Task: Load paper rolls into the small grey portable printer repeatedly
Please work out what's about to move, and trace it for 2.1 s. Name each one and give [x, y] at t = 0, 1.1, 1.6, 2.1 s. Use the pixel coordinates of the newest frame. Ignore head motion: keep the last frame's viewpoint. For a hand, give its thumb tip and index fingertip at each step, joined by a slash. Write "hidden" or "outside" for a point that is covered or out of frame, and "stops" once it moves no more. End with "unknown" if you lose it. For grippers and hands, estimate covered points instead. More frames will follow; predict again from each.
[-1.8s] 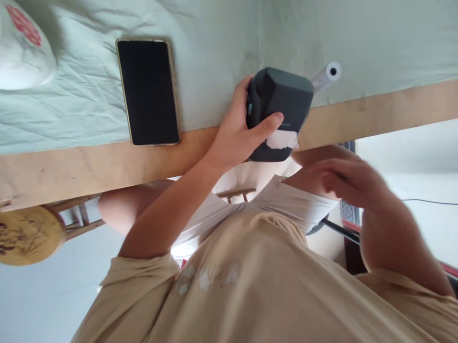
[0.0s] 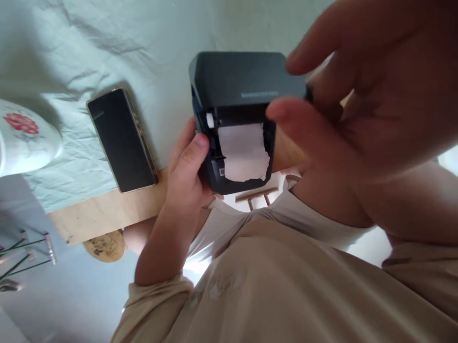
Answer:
small grey portable printer: [240, 129] [235, 141] stops
thin paper roll with wide black core: [243, 145] hidden hidden [378, 24]
left hand: [204, 123]/[220, 116] [202, 131]/[222, 119] [207, 128]/[232, 121] [206, 127]/[235, 121]

